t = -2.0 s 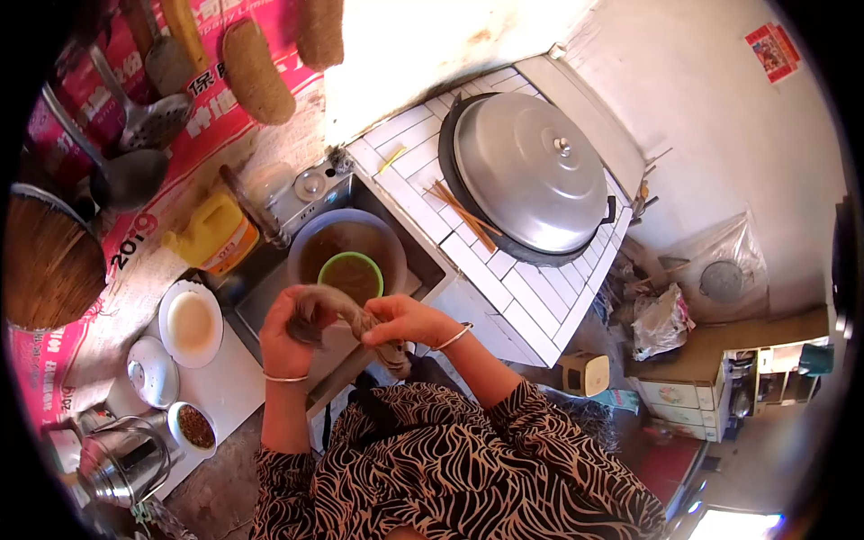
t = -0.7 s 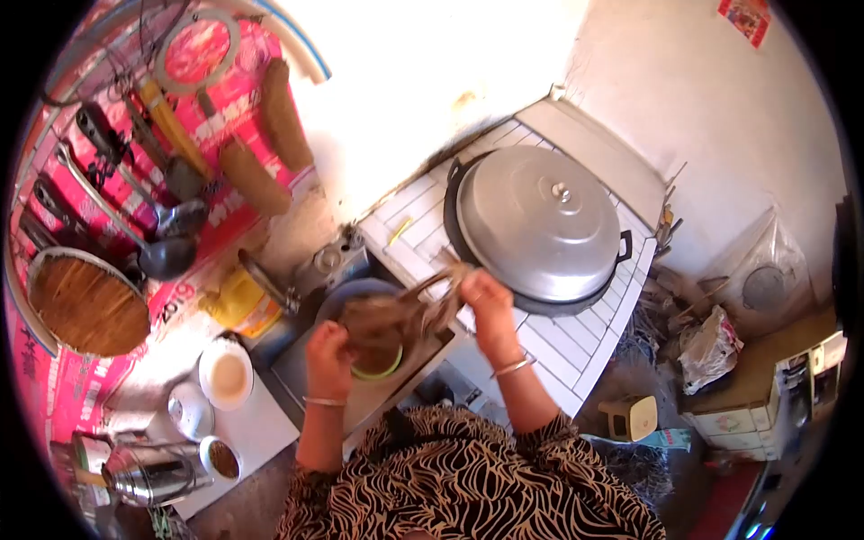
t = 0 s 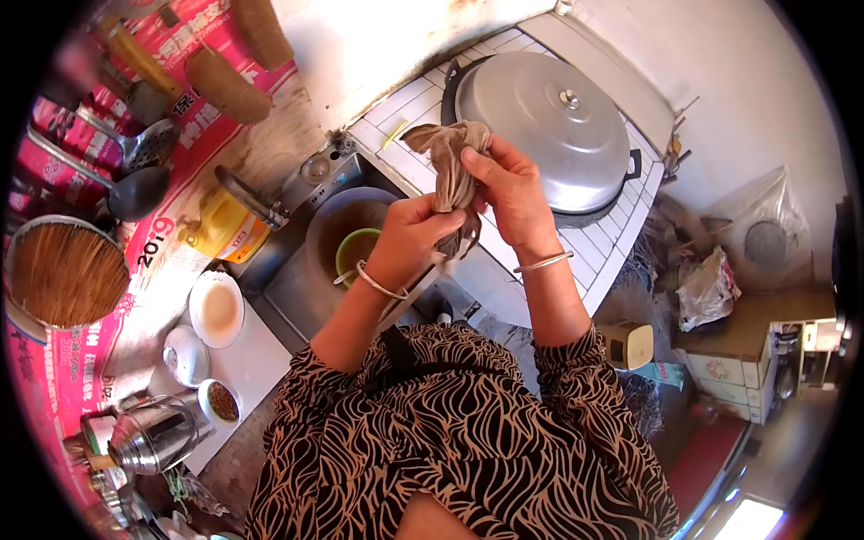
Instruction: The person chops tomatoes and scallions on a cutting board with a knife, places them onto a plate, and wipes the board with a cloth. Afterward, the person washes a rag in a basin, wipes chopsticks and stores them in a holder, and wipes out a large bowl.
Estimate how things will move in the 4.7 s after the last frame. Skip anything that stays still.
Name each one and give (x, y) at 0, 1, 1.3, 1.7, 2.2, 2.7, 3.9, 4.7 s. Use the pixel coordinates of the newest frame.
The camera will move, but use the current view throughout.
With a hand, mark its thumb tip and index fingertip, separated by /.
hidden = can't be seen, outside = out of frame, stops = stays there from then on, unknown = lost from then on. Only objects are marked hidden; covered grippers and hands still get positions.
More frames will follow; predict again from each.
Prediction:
beige dish cloth: (454, 175) (491, 173) (490, 230) (516, 232) (536, 234) (557, 277) (356, 245) (276, 361)
bunch of wooden chopsticks: (463, 170) (463, 170) (463, 170) (463, 170) (468, 190) (458, 189) (318, 224) (263, 408)
left hand: (460, 220)/(468, 205) (337, 139)/(355, 129) (427, 196)/(436, 196) (433, 176)/(444, 160) (433, 187)/(436, 185) (423, 207)/(421, 202) (317, 269)/(330, 270) (296, 419)/(302, 421)
right hand: (468, 154)/(456, 152) (646, 179)/(622, 161) (506, 238)/(504, 211) (498, 242)/(497, 219) (533, 248)/(543, 217) (576, 273)/(586, 270) (332, 265)/(331, 239) (270, 373)/(264, 362)

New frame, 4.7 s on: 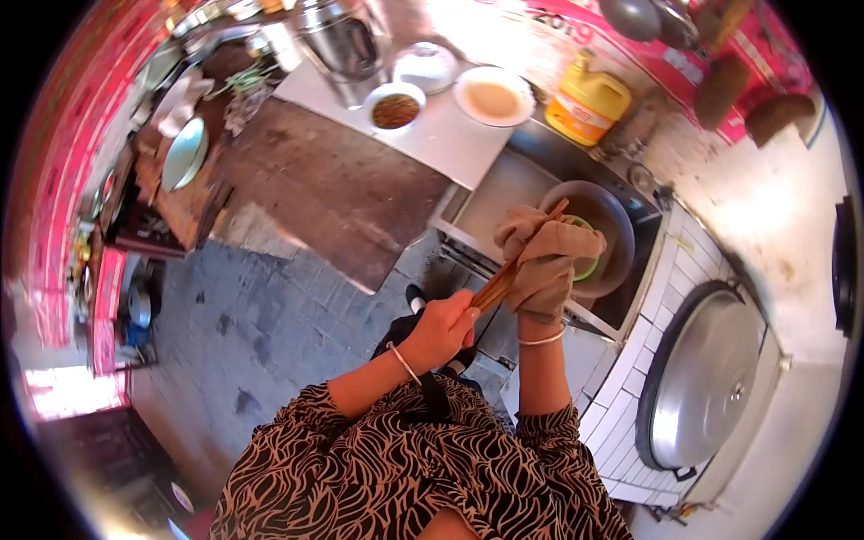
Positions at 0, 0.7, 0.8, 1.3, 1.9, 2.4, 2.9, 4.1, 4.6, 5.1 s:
beige dish cloth: (544, 256) (274, 197) (249, 200) (216, 201) (191, 162) (172, 166) (189, 148) (193, 89) (194, 147) (192, 162)
bunch of wooden chopsticks: (508, 270) (204, 242) (175, 252) (158, 188) (177, 165) (158, 135) (169, 129) (147, 128) (186, 134) (175, 141)
left hand: (477, 310)/(474, 317) (240, 301)/(240, 306) (219, 289)/(223, 296) (191, 246)/(192, 251) (190, 211)/(196, 216) (169, 181)/(170, 183) (173, 135)/(179, 115) (158, 142)/(158, 155) (171, 169)/(180, 176) (166, 137)/(175, 134)
right hand: (523, 252)/(524, 235) (276, 166)/(258, 170) (255, 164)/(248, 167) (227, 177)/(208, 177) (186, 169)/(188, 150) (167, 179)/(170, 169) (184, 156)/(185, 147) (183, 110)/(190, 107) (185, 166)/(192, 165) (188, 164)/(189, 156)

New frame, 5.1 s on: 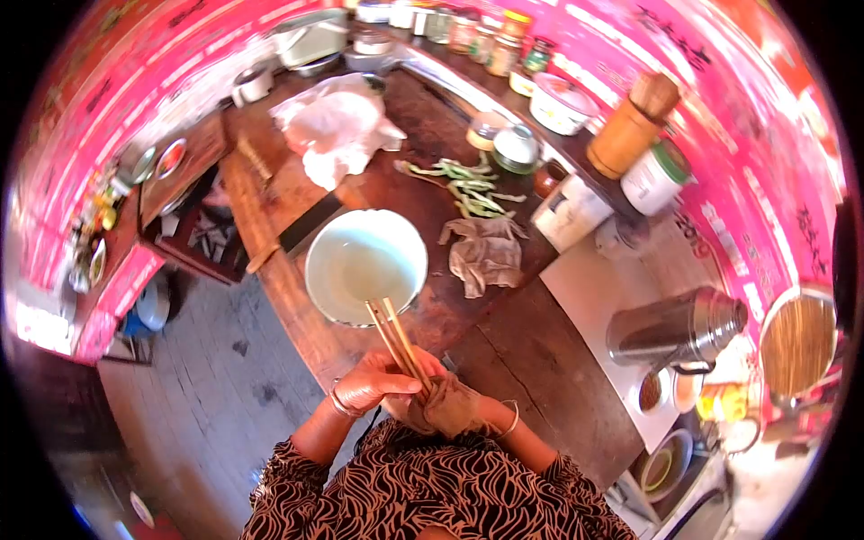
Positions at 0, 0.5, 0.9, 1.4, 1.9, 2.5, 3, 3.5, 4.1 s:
beige dish cloth: (443, 408) (516, 396) (553, 384) (542, 379) (517, 367) (466, 320) (423, 306) (366, 327) (364, 360)
bunch of wooden chopsticks: (405, 351) (586, 121) (685, 93) (666, 107) hidden hidden hidden hidden hidden
large pale enamel bowl: (366, 267) (366, 267) (366, 267) (366, 267) (366, 267) (363, 265) (374, 274) (392, 293) (382, 342)
left hand: (422, 383)/(432, 369) (603, 130)/(594, 131) (691, 83)/(683, 81) (641, 145)/(636, 137) (517, 364)/(519, 355) (360, 309)/(373, 313) (362, 341)/(359, 324) (366, 374)/(358, 354) (349, 403)/(347, 389)
right hand: (429, 403)/(426, 383) (502, 407)/(499, 380) (549, 394)/(546, 368) (541, 381)/(536, 369) (510, 361)/(503, 348) (450, 350)/(445, 329) (439, 327)/(430, 320) (344, 340)/(345, 338) (335, 380)/(321, 367)

